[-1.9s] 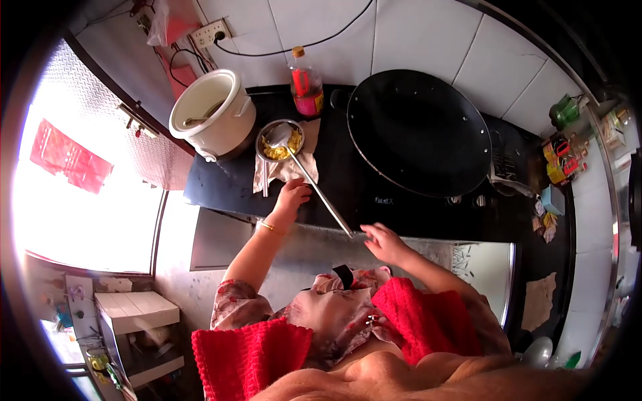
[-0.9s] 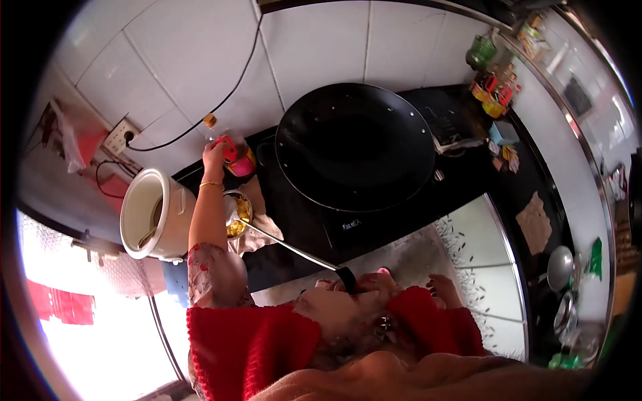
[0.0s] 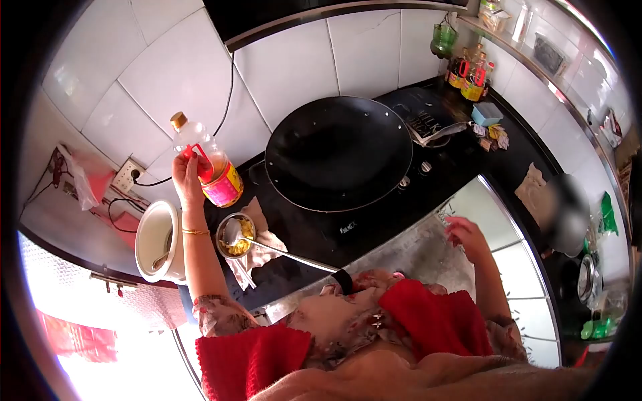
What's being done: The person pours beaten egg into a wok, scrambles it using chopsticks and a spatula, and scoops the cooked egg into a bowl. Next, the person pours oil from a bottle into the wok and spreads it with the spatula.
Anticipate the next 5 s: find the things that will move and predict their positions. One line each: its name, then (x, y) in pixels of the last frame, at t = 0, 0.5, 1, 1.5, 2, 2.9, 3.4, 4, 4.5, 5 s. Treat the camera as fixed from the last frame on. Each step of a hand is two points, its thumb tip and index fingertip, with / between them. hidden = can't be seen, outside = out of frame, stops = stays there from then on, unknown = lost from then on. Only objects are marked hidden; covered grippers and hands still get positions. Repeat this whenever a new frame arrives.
plastic cooking oil bottle: (208, 163) (307, 210) (333, 212) (328, 203) (296, 190) (298, 186) (296, 189) (295, 190) (316, 187) (288, 239)
gold bottle cap: (179, 120) (340, 145) (387, 154) (467, 125) (532, 167) (529, 167) (522, 165) (510, 164) (445, 149) (329, 186)
left hand: (192, 156)/(194, 153) (297, 185)/(302, 185) (330, 192)/(331, 193) (332, 172)/(332, 175) (303, 159)/(301, 165) (310, 158)/(302, 165) (305, 159)/(299, 167) (301, 157)/(298, 166) (306, 157)/(306, 165) (281, 219)/(286, 219)
right hand: (454, 228)/(447, 220) (387, 143)/(374, 146) (373, 160)/(371, 151) (450, 138)/(451, 118) (526, 178)/(527, 160) (524, 179)/(525, 162) (518, 176)/(517, 159) (503, 174)/(500, 158) (430, 163)/(426, 144) (336, 190)/(319, 175)

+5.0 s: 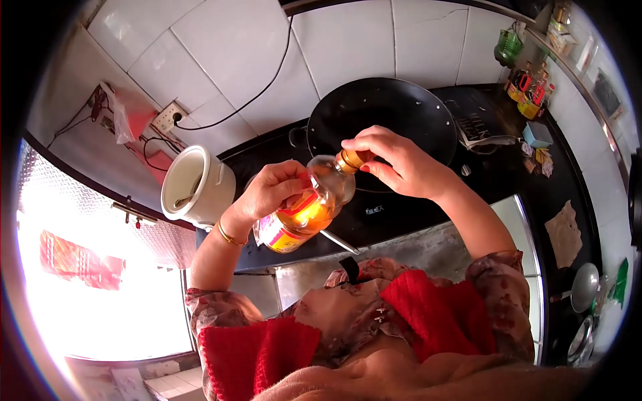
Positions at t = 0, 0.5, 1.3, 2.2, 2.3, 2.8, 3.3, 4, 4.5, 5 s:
plastic cooking oil bottle: (306, 205) (257, 171) (263, 133) (253, 142) stops
gold bottle cap: (352, 158) (253, 111) (244, 102) (244, 115) stops
long metal spatula: (331, 238) (331, 238) (298, 215) (294, 198) (292, 196) (291, 201) (289, 205) (289, 202) (284, 203) (290, 203)
pair of chopsticks: (263, 231) (263, 231) (263, 231) (263, 231) (263, 231) (263, 231) (258, 223) (242, 234) (257, 214) (249, 210)
left hand: (305, 184)/(309, 185) (238, 146)/(245, 147) (260, 125)/(260, 123) (258, 227)/(250, 221) (264, 234)/(257, 227) (265, 235)/(259, 232) (267, 233)/(255, 230) (250, 257)/(250, 256) (252, 239)/(251, 235) (248, 233)/(246, 230)
right hand: (364, 167)/(349, 147) (311, 146)/(322, 112) (343, 249)/(331, 223) (329, 238)/(324, 221) (327, 236)/(322, 221) (327, 239)/(319, 227) (326, 241)/(319, 229) (328, 238)/(320, 227) (329, 240)/(317, 230) (333, 241)/(324, 231)

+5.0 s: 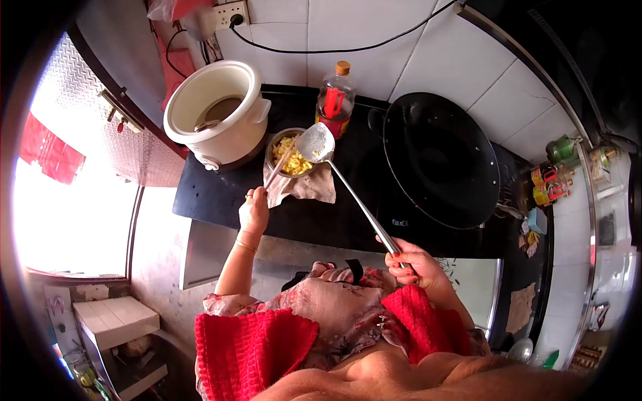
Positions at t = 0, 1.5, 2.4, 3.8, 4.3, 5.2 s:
long metal spatula: (354, 193) (362, 190) (462, 160) (478, 182) (493, 220) (470, 181)
pair of chopsticks: (277, 169) (271, 161) (264, 161) (254, 167) (251, 167) (245, 174)
left hand: (266, 195)/(265, 191) (264, 193)/(258, 177) (254, 188)/(253, 171) (252, 179)/(247, 164) (251, 182)/(243, 166) (239, 253)/(227, 238)
right hand: (395, 257)/(381, 239) (401, 264)/(389, 241) (473, 271)/(465, 235) (479, 280)/(480, 252) (515, 278)/(511, 259) (497, 221)/(493, 201)

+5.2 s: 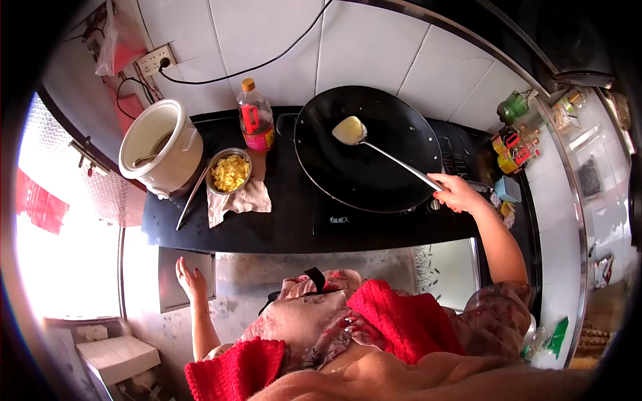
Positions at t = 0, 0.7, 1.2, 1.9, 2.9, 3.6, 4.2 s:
long metal spatula: (395, 160) (418, 169) (437, 200) (419, 205) (405, 198) (464, 168) (423, 188)
left hand: (194, 270)/(180, 257) (255, 351)/(242, 345) (234, 340)/(226, 334) (223, 348)/(218, 345) (245, 353)/(241, 350) (254, 355)/(250, 352) (256, 352)/(252, 349)
right hand: (436, 196)/(429, 176) (444, 193)/(433, 180) (457, 230)/(450, 220) (439, 222)/(438, 228) (436, 216)/(427, 209) (487, 208)/(484, 187) (463, 224)/(456, 204)

